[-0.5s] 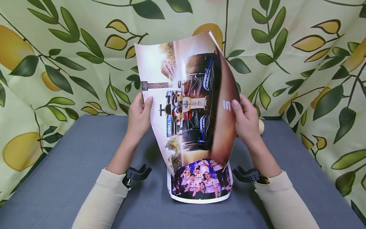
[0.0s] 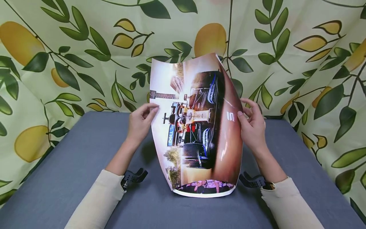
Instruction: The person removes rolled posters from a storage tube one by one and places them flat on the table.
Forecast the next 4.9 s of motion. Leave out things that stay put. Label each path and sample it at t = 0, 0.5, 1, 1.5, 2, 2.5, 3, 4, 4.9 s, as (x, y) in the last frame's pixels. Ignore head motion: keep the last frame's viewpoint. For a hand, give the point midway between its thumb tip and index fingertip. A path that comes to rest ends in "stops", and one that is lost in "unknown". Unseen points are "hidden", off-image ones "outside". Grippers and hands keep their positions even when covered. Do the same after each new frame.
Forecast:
race car poster: (196, 122) (197, 131) (198, 140) (197, 142) (196, 143) (196, 143) (194, 142) stops
left hand: (159, 107) (164, 120) (169, 130) (171, 133) (170, 133) (169, 132) (169, 131) (165, 140) (166, 159)
right hand: (243, 105) (237, 121) (228, 131) (226, 135) (224, 137) (225, 136) (225, 143) (229, 162) (228, 169)

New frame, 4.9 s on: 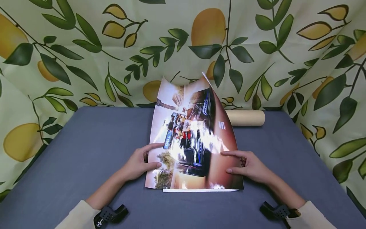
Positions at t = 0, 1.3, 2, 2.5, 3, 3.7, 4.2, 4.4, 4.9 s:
race car poster: (192, 135) (193, 135) (192, 131) (192, 127) (191, 125) (194, 134) (194, 137) (194, 139) (195, 143)
left hand: (164, 155) (163, 154) (164, 150) (164, 140) (160, 138) (163, 137) (164, 126) (166, 126) (163, 123)
right hand: (227, 164) (230, 156) (227, 145) (227, 140) (227, 137) (225, 124) stops

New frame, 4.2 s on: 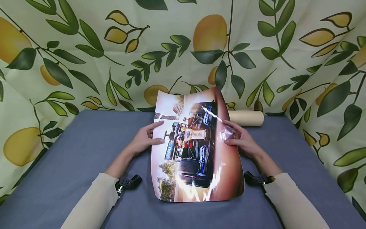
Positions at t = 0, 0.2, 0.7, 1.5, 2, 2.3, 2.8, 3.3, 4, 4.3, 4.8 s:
race car poster: (196, 142) (196, 144) (197, 148) (196, 157) (196, 160) (196, 161) (198, 163) (200, 168) (200, 177) (199, 175) (199, 169)
left hand: (165, 131) (167, 131) (164, 127) (166, 130) (165, 128) (165, 129) (164, 127) (168, 135) (169, 144) (169, 142) (169, 135)
right hand: (227, 131) (227, 128) (226, 130) (227, 128) (227, 130) (228, 130) (228, 132) (230, 133) (230, 144) (229, 143) (228, 137)

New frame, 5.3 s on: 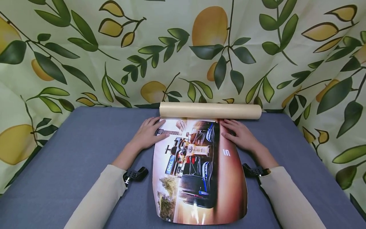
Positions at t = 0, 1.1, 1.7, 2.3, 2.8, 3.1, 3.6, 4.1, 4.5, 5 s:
red artwork poster: hidden hidden hidden hidden (158, 113) (155, 112) (146, 112) (150, 112) (153, 112) (150, 111)
cardboard poster tube: (210, 111) (213, 113) (214, 114) (213, 114) (213, 114) (213, 115) (213, 114) (220, 114) stops
left hand: (167, 128) (163, 115) (165, 112) (164, 114) (160, 113) (152, 111) (132, 109) (132, 108) (158, 108) (160, 112)
right hand: (226, 128) (237, 117) (236, 114) (236, 115) (237, 116) (237, 116) (237, 116) (245, 116) (243, 117) (238, 117)

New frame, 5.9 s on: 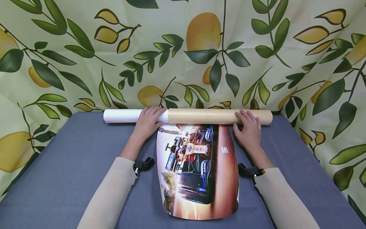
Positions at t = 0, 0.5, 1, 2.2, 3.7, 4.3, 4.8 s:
red artwork poster: (140, 116) (130, 116) (119, 116) (132, 105) (159, 76) (192, 103) (208, 95)
cardboard poster tube: (220, 116) (221, 116) (221, 116) (207, 116) stops
left hand: (164, 116) (156, 116) (144, 114) (149, 98) (159, 76) (187, 92) (205, 104)
right hand: (239, 119) (240, 119) (240, 119) (237, 116) (215, 112) (206, 117) (216, 108)

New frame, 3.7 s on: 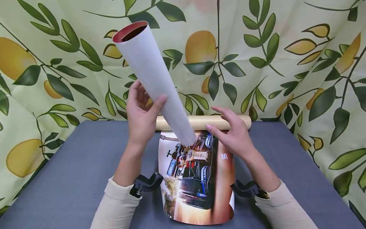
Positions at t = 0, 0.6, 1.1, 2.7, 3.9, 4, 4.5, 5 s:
red artwork poster: (159, 86) (189, 109) (204, 102) (194, 113) (197, 110) (196, 110) (198, 113) (197, 116)
left hand: (159, 86) (185, 100) (201, 110) (183, 100) (164, 101) (163, 99) (165, 102) (167, 106)
right hand: (211, 118) (203, 123) (212, 114) (223, 114) (250, 97) (250, 97) (246, 102) (236, 110)

